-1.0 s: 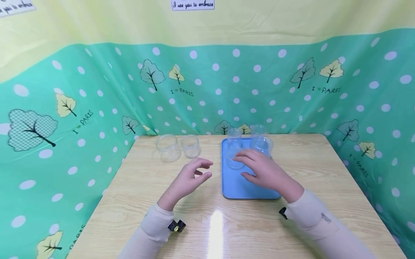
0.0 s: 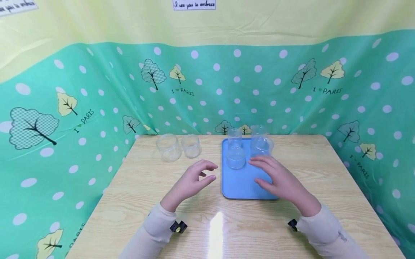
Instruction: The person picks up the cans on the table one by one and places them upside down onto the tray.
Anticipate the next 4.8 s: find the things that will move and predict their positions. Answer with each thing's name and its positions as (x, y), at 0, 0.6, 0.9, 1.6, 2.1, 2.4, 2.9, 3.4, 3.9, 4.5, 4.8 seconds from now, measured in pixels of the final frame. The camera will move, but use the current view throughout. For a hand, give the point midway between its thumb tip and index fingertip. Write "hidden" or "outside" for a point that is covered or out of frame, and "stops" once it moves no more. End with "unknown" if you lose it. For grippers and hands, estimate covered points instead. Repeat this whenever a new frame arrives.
left hand: (215, 174) (217, 176) (220, 178) (222, 179) (218, 180) (212, 178) (206, 171) (199, 159) (198, 149) (197, 143) (196, 142)

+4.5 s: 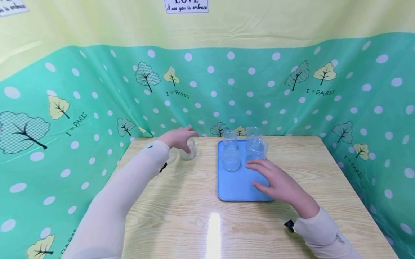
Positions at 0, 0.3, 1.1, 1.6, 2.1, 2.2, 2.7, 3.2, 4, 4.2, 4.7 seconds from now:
clear plastic jar with threaded neck: (187, 148) (187, 148) (187, 148) (188, 149) (188, 149) (188, 149) (190, 150) (193, 147) (196, 147) (197, 148) (199, 151)
left hand: (192, 145) (191, 144) (190, 146) (189, 148) (190, 148) (190, 148) (191, 148) (192, 144) (194, 147) (195, 148) (196, 153)

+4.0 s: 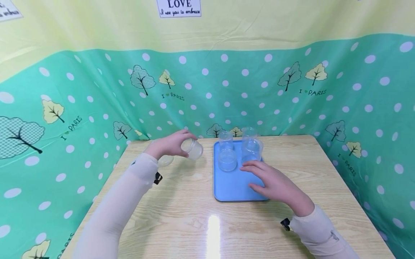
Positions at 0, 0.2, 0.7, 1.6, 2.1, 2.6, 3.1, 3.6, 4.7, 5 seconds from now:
clear plastic jar with threaded neck: (191, 148) (192, 149) (195, 152) (202, 161) (210, 166) (216, 170) (220, 173) (223, 174) (226, 178) (226, 178)
left hand: (190, 149) (190, 150) (192, 154) (199, 164) (204, 168) (207, 173) (211, 176) (213, 178) (217, 182) (217, 182)

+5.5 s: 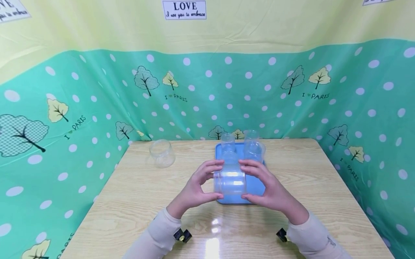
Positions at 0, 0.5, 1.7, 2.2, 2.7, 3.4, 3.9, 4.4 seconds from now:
clear plastic jar with threaded neck: (230, 181) (233, 178) (246, 168) (252, 168) (255, 168) (258, 170) (256, 174) (255, 176)
right hand: (239, 185) (243, 183) (254, 172) (256, 170) (256, 169) (256, 171) (255, 173) (253, 176)

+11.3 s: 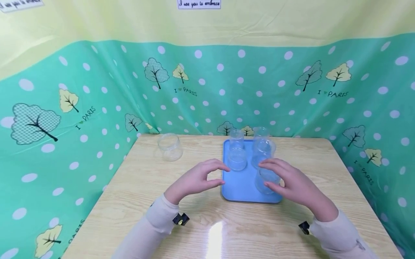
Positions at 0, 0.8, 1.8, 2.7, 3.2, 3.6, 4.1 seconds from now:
left hand: (226, 179) (209, 170) (196, 148) (179, 138) (178, 137) (177, 138) (175, 143)

